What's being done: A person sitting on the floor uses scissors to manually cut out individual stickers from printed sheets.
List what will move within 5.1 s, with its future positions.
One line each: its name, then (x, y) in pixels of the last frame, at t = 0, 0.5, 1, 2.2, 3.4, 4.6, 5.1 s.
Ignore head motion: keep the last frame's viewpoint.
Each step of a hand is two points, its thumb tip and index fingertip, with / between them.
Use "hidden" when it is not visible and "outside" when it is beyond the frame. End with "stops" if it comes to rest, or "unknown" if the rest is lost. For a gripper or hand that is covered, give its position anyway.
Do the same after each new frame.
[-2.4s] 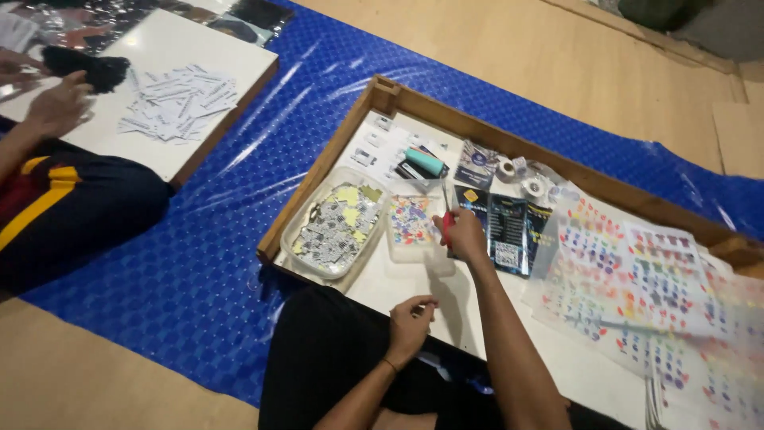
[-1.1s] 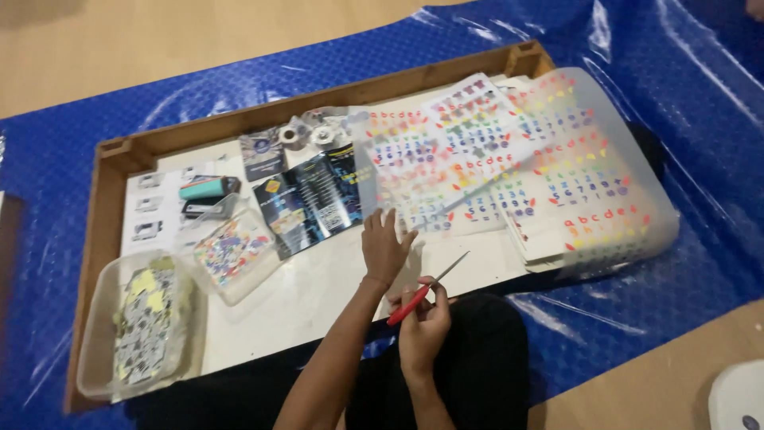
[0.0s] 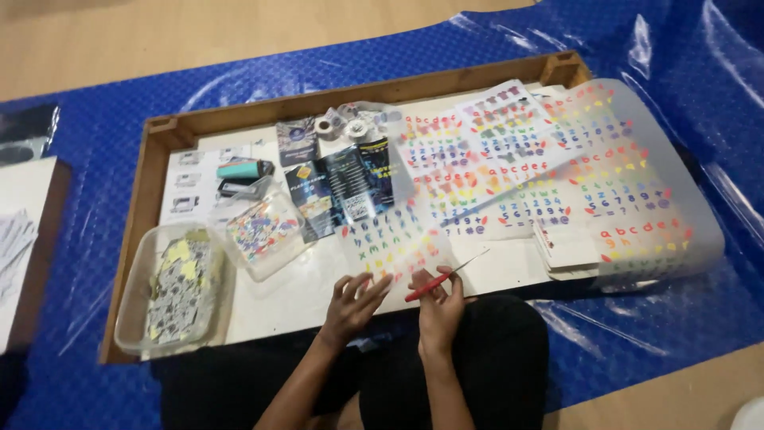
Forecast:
red-handled scissors: (444, 277) (437, 267) (413, 290) (409, 283) (363, 317) (369, 316) (373, 313)
small alphabet sticker sheet: (395, 245) (397, 250) (358, 279) (350, 281) (312, 274) (323, 276) (329, 278)
left hand: (381, 291)/(386, 288) (322, 318)/(330, 314) (311, 303)/(322, 285) (352, 321)/(335, 290) (317, 297)/(302, 285) (326, 303)/(312, 289) (331, 309)/(318, 290)
right hand: (418, 277)/(436, 269) (405, 269)/(424, 252) (374, 289)/(401, 271) (375, 290)/(397, 279) (347, 325)/(348, 319) (350, 318)/(353, 318) (355, 312)/(356, 321)

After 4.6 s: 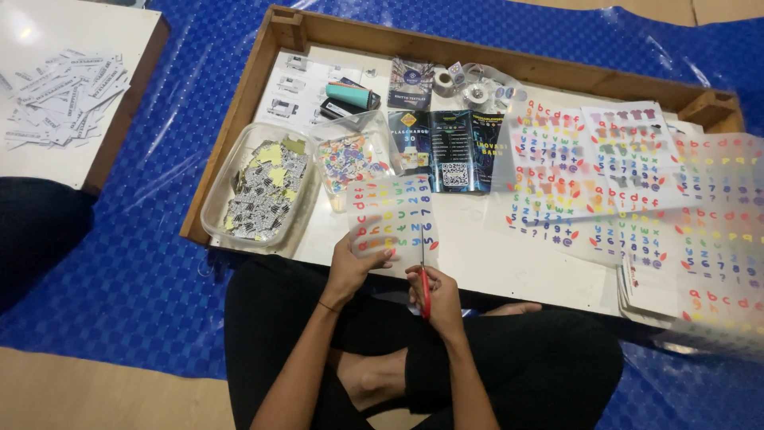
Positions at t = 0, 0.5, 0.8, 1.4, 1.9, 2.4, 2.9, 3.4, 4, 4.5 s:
red-handled scissors: (424, 275) (429, 273) (431, 272) (439, 271) (436, 269) (440, 268) (446, 265) (449, 261) (455, 256) (458, 246)
small alphabet sticker sheet: (393, 223) (398, 226) (400, 227) (406, 232) (409, 232) (415, 234) (420, 235) (421, 237) (421, 244) (418, 246)
left hand: (394, 250)/(379, 232) (397, 257)/(385, 235) (399, 259)/(386, 236) (415, 269)/(403, 250) (407, 265)/(397, 244) (412, 271)/(403, 247) (413, 275)/(407, 252) (416, 280)/(410, 259) (413, 282)/(411, 262) (413, 287)/(411, 267)
right hand: (407, 271)/(405, 272) (412, 267)/(409, 275) (416, 266)/(413, 281) (424, 258)/(422, 283) (420, 262)/(421, 278) (425, 260)/(423, 270) (429, 254)/(429, 273) (431, 250)/(430, 269) (436, 245)/(436, 264) (439, 240)/(439, 257)

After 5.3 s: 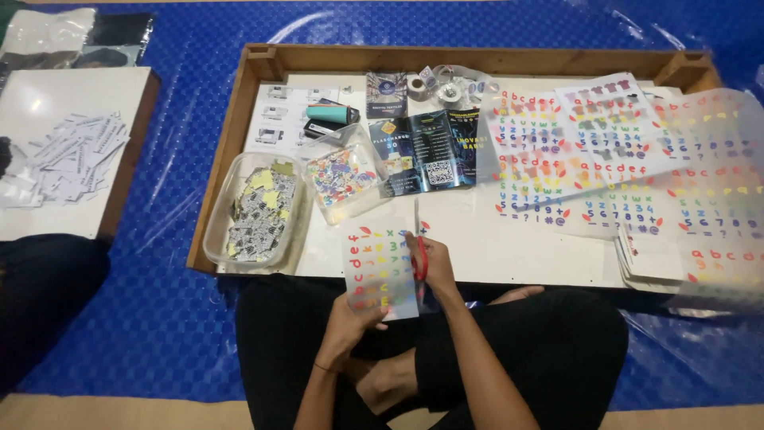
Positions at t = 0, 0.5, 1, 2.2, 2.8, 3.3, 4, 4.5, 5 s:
red-handled scissors: (419, 240) (493, 226) (579, 204) (406, 281) (404, 283) (409, 276) stops
small alphabet sticker sheet: (382, 272) (450, 245) (548, 228) (505, 221) stops
narrow number sticker strip: (427, 260) (419, 291) (423, 242) (373, 248) (382, 259) stops
left hand: (385, 312)/(382, 297) (411, 278)/(397, 260) (424, 256)/(418, 247) (372, 238)/(373, 244) (383, 252)/(388, 257) (393, 256)/(397, 255) (397, 257)/(399, 259) (396, 255)/(398, 257) (392, 253)/(395, 260)
right hand: (408, 235)/(408, 259) (468, 229)/(477, 214) (580, 215)/(581, 211) (388, 288)/(392, 283) (383, 286)/(388, 279) (387, 277)/(391, 275) (388, 282)/(393, 278) (385, 283)/(392, 278) (394, 281)/(397, 286)

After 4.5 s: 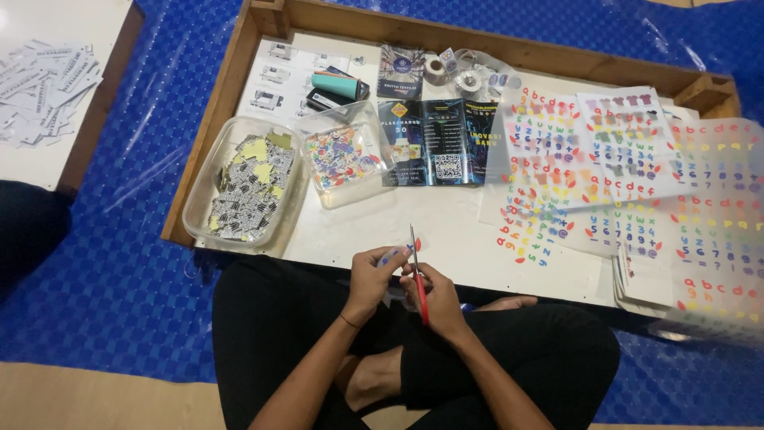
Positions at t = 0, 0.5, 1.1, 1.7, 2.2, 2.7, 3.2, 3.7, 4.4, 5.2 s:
red-handled scissors: (419, 275) (416, 272) (438, 264) (425, 275) (425, 275) (446, 259) (445, 259) (457, 253) (431, 275) (423, 275)
narrow number sticker strip: (395, 253) (392, 251) (398, 255) (399, 255) (396, 255) (405, 260) (407, 270) (405, 259) (400, 244) (401, 250)
left hand: (412, 251)/(412, 253) (404, 247)/(405, 254) (406, 257)/(404, 255) (408, 256)/(407, 257) (403, 255)/(402, 258) (413, 265)/(413, 266) (421, 274)/(416, 282) (413, 256)/(413, 267) (397, 248)/(397, 246) (400, 253)/(402, 252)
right hand: (396, 279)/(401, 272) (401, 276)/(403, 281) (418, 265)/(424, 260) (407, 280)/(414, 278) (412, 280)/(417, 288) (427, 256)/(425, 255) (431, 259)/(432, 255) (437, 254)/(438, 245) (411, 280)/(416, 274) (407, 279)/(413, 283)

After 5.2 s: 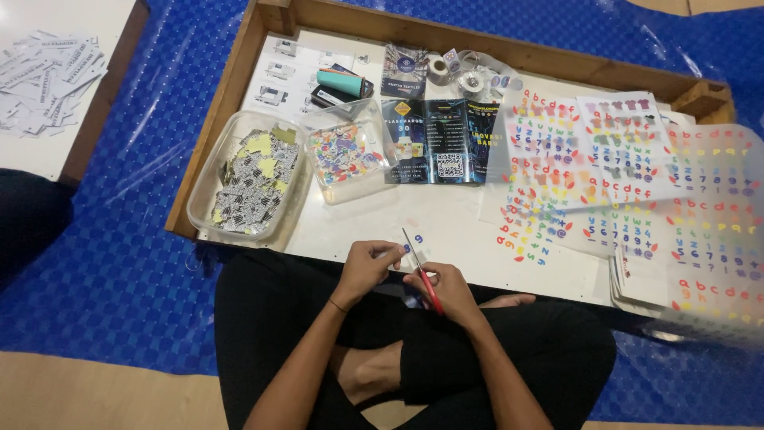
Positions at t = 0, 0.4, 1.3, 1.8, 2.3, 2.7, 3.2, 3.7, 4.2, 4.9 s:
red-handled scissors: (423, 274) (443, 260) (427, 275) (442, 261) (439, 263) (438, 268) (427, 274) (423, 271) (418, 269) (416, 270)
narrow number sticker strip: (401, 248) (413, 263) (404, 250) (410, 260) (412, 260) (402, 245) (402, 250) (400, 248) stops
blue number 8 sticker: (406, 248) (410, 247) (420, 244) (416, 228) stops
left hand: (401, 251)/(402, 250) (411, 264)/(414, 259) (404, 257)/(404, 252) (410, 265)/(411, 260) (413, 266)/(414, 259) (402, 251)/(401, 248) (402, 255)/(402, 249) (399, 253)/(400, 252) (396, 250)/(397, 249) (399, 246)/(396, 246)
right hand: (407, 278)/(413, 282) (422, 261)/(423, 260) (409, 278)/(416, 283) (423, 260)/(423, 260) (421, 266)/(420, 262) (419, 270)/(419, 268) (411, 273)/(414, 280) (407, 274)/(412, 284) (403, 270)/(402, 278) (397, 273)/(400, 280)

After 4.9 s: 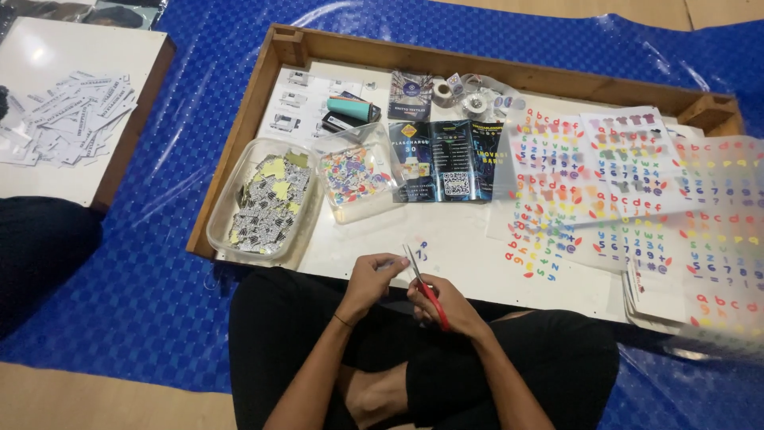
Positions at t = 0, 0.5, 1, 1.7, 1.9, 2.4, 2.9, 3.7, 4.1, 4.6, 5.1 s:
red-handled scissors: (424, 285) (427, 284) (444, 270) (425, 288) (426, 287) (424, 285) (441, 274) (442, 276) (433, 283) stops
narrow number sticker strip: (402, 263) (403, 270) (410, 271) (407, 264) (406, 264) (405, 266) (415, 267) (422, 275) (407, 255) (414, 259) (416, 260)
left hand: (407, 263)/(404, 262) (414, 271)/(413, 270) (413, 274)/(418, 267) (408, 265)/(408, 263) (407, 265)/(407, 264) (406, 266)/(408, 266) (413, 266)/(414, 267) (419, 275)/(417, 273) (407, 262)/(402, 258) (417, 265)/(410, 259) (421, 270)/(412, 260)
right hand: (406, 289)/(409, 296) (409, 286)/(412, 290) (426, 272)/(426, 275) (404, 290)/(411, 294) (407, 289)/(412, 295) (406, 287)/(416, 300) (420, 274)/(423, 278) (423, 282)/(426, 283) (412, 286)/(415, 284) (403, 288)/(407, 288) (412, 277)/(410, 295)

